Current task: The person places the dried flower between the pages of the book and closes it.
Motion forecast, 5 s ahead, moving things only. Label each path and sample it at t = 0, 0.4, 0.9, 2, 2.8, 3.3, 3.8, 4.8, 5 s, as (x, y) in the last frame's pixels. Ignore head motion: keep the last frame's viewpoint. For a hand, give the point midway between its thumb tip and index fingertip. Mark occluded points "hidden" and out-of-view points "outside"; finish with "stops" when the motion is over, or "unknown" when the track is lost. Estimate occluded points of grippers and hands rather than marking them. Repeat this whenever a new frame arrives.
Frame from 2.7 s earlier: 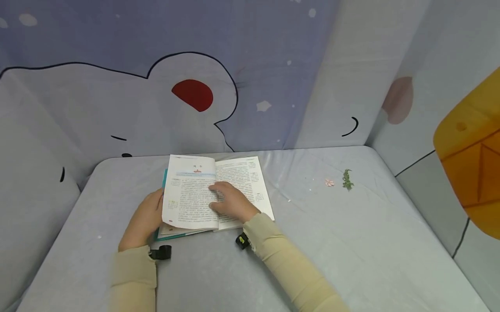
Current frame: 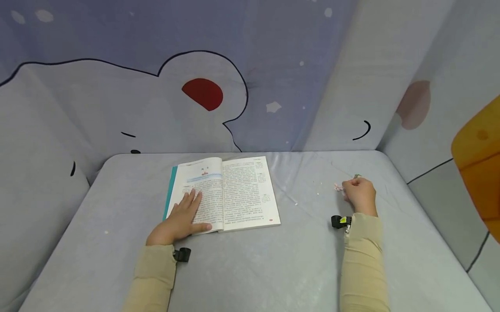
small pink dried flower: (337, 187) (338, 188) (336, 186) (315, 168) (277, 174) (246, 188) (231, 189) stops
right hand: (341, 184) (338, 188) (335, 189) (312, 169) (277, 176) (248, 189) (233, 190) stops

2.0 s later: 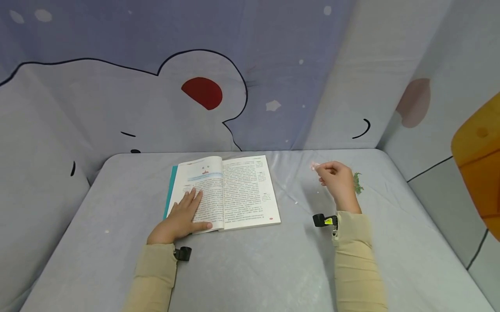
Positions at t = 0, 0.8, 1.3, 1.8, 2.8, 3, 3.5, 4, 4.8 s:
small pink dried flower: (315, 166) (277, 173) (247, 187) (231, 188) stops
right hand: (312, 168) (277, 175) (248, 188) (233, 189) (232, 189) (235, 188) (256, 199) (269, 218) (271, 219)

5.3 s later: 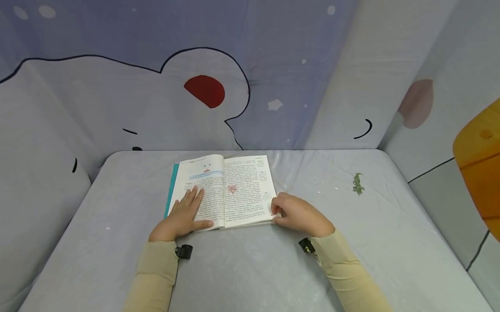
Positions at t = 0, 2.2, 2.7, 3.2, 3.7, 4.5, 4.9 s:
right hand: (273, 216) (238, 187) (216, 187) (214, 188) (214, 188) (222, 189) (254, 187)

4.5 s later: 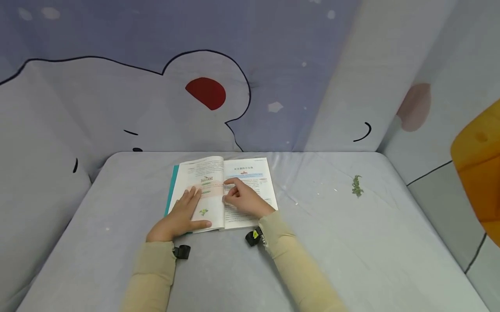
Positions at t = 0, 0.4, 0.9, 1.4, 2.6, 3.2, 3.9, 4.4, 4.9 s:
right hand: (222, 190) (254, 188) (299, 176) (335, 173) (356, 199) stops

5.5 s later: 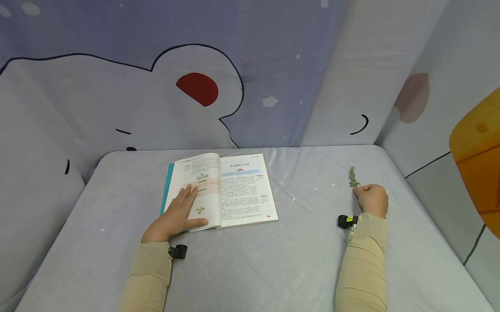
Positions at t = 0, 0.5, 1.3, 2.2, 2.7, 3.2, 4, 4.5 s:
green dried leaf sprig: (353, 178) (355, 178) (354, 178) (354, 178) (354, 176) (356, 166) (337, 150) (310, 148)
right hand: (352, 192) (355, 194) (357, 195) (351, 191) (352, 187) (353, 179) (328, 165) (306, 164)

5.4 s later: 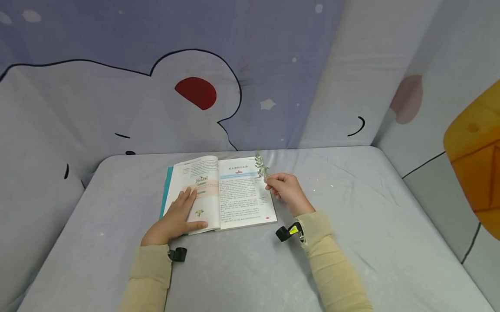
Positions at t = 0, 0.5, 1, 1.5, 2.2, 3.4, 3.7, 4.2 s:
green dried leaf sprig: (260, 166) (240, 179) (231, 187) (228, 190) stops
right hand: (262, 181) (242, 194) (236, 201) (233, 203) (234, 203) (208, 216) (211, 212) (211, 212)

